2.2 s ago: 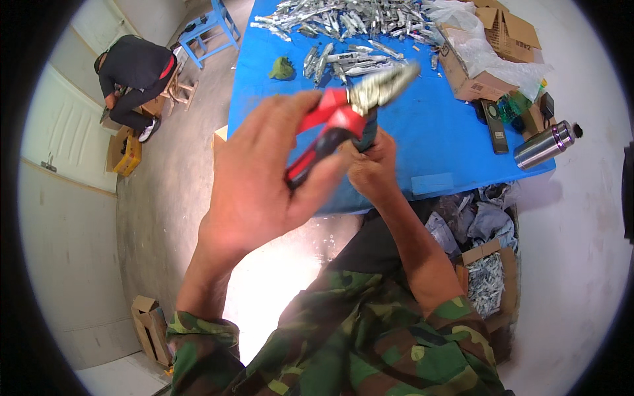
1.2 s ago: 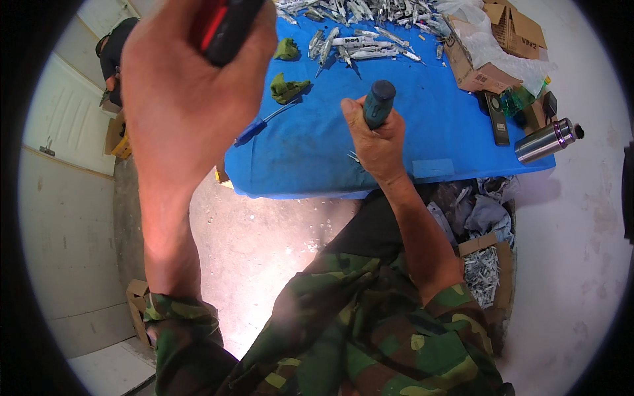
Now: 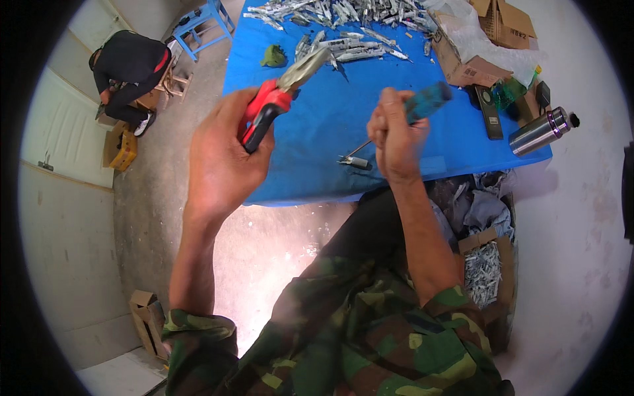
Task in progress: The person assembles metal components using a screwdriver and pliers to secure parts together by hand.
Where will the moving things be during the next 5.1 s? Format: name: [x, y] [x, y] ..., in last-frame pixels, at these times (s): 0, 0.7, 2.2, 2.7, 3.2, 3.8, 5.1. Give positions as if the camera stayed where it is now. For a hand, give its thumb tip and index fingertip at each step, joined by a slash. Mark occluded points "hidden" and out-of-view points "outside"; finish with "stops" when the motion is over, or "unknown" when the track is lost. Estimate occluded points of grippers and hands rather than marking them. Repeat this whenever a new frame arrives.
red and black pliers: [279, 94] [279, 153] stops
teal-handled screwdriver: [411, 111] [356, 165] [429, 217] [427, 243] [448, 223] [439, 218] [428, 228]
small grey metal motor: [357, 162] hidden [410, 191] [428, 198] [427, 205] [414, 204] [413, 215]
left hand: [269, 127]/[263, 97] [326, 174]/[320, 158] [394, 195]/[387, 200] [416, 200]/[409, 215] [413, 210]/[409, 212] [396, 206]/[398, 207] [397, 220]/[405, 206]
right hand: [385, 92]/[387, 105] [360, 171]/[361, 158] [402, 200]/[408, 188] [421, 207]/[435, 196] [430, 213]/[425, 204] [419, 211]/[412, 202] [401, 226]/[404, 207]

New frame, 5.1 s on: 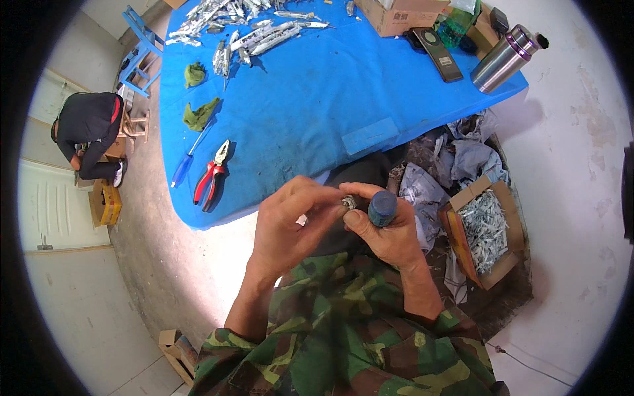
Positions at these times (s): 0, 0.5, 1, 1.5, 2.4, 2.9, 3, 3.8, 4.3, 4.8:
teal-handled screwdriver: [381, 210] [392, 204] [396, 207] [389, 218] [397, 198] [404, 201] [405, 198] [461, 216] [459, 216] [485, 251]
small grey metal motor: [350, 202] [360, 199] [360, 195] [355, 193] [350, 202] [358, 214] [363, 204] hidden hidden hidden
left hand: [338, 210]/[340, 193] [347, 209]/[346, 196] [350, 200]/[350, 184] [340, 189]/[347, 189] [331, 184]/[342, 188] [333, 189]/[334, 201] [326, 189]/[329, 201] [247, 176]/[244, 175] [241, 173]/[237, 175] [234, 170]/[227, 175]
right hand: [346, 216]/[346, 193] [355, 206]/[352, 186] [354, 211]/[358, 189] [350, 207]/[361, 184] [358, 202]/[352, 194] [363, 207]/[360, 201] [371, 198]/[367, 192] [463, 199]/[460, 197] [453, 206]/[451, 207] [488, 241]/[486, 237]

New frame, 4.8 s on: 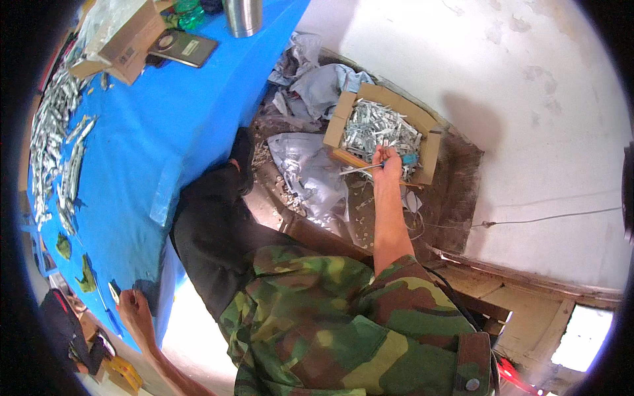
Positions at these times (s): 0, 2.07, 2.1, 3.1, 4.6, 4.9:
teal-handled screwdriver: [394, 161] [396, 152] [396, 153] [391, 143] [193, 275] [184, 290]
small grey metal motor: hidden hidden hidden [382, 138] [178, 315] [180, 311]
left hand: [134, 293]/[134, 301] [284, 150]/[282, 148] [283, 149]/[281, 147] [274, 160]/[272, 157] [172, 324]/[175, 311] [175, 319]/[181, 306]
right hand: [390, 150]/[384, 149] [388, 155]/[390, 159] [387, 156]/[389, 160] [385, 137]/[383, 139] [187, 295]/[183, 287] [181, 311]/[175, 304]

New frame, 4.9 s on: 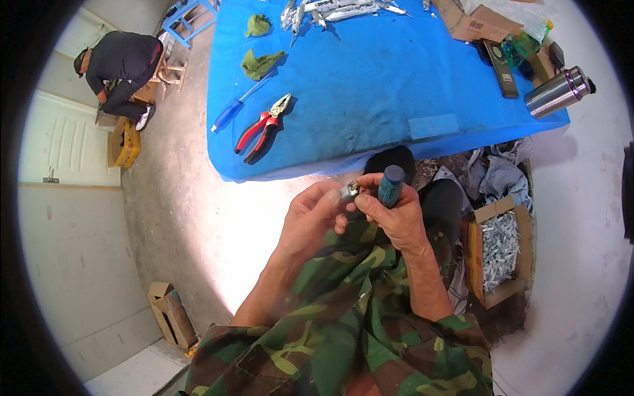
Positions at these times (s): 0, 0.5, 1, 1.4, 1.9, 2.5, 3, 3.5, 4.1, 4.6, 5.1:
teal-handled screwdriver: [389, 189] [412, 181] [446, 172] [497, 153] [469, 117] [462, 101] [458, 92] [477, 90] [483, 97] [481, 89] [484, 91]
small grey metal motor: [349, 192] [304, 221] hidden hidden hidden hidden hidden hidden hidden hidden hidden
left hand: [332, 191]/[345, 190] [300, 222]/[303, 225] [232, 186]/[235, 187] [230, 202]/[235, 201] [252, 146]/[244, 136] [269, 140]/[260, 121] stops
right hand: [360, 196]/[358, 185] [392, 178]/[388, 169] [450, 148]/[437, 143] [525, 142]/[493, 130] [463, 112]/[472, 93] [472, 104]/[456, 81] [467, 102]/[461, 83] [478, 102]/[477, 84] [483, 108]/[484, 91] [484, 98]/[486, 84] [251, 89]/[187, 63]

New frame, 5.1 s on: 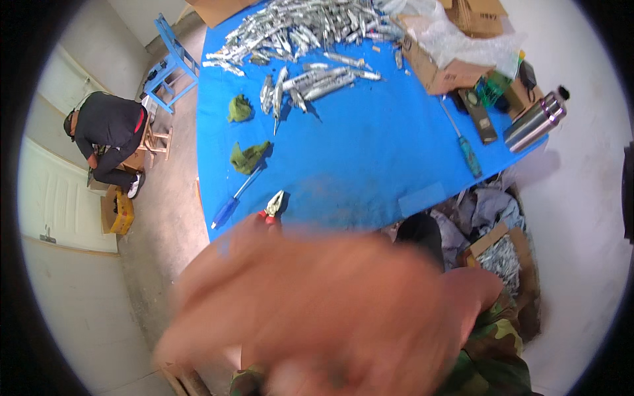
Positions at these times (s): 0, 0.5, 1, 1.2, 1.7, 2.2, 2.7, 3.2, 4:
long white and metal motor assembly: [278, 95] [278, 95] [278, 95] [283, 91] [283, 107] [335, 197] [359, 234] [358, 261] [349, 273]
left hand: [271, 230]/[261, 217] [275, 229]/[261, 215] [278, 232]/[263, 216] [279, 233]/[264, 217] [280, 231]/[264, 216] [274, 227]/[262, 213] [273, 225]/[261, 214] [321, 251]/[311, 230] [334, 265]/[333, 253]
right hand: [293, 312]/[239, 307] [244, 294]/[230, 285] [283, 132]/[297, 127] [278, 121]/[297, 120] [285, 118]/[290, 124] [347, 205]/[332, 211] [368, 245]/[353, 248] [369, 268]/[353, 276] [349, 282]/[351, 283]

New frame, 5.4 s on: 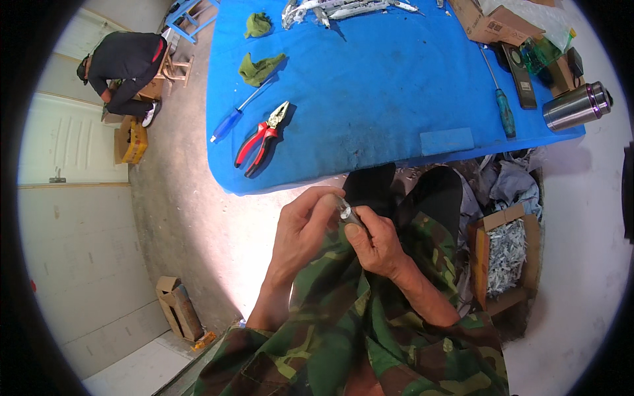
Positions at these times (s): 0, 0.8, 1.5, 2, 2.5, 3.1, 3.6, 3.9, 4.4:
long white and metal motor assembly: [348, 212] [350, 211] [347, 221] [347, 213] [345, 223] [344, 224] stops
left hand: [332, 196]/[340, 194] [336, 222]/[342, 214] [326, 214]/[330, 211] [336, 224]/[339, 212] [325, 229]/[333, 222] stops
right hand: [348, 227]/[348, 221] [356, 228]/[349, 223] [354, 229]/[352, 231] [353, 227]/[352, 232] [348, 232]/[347, 236] stops

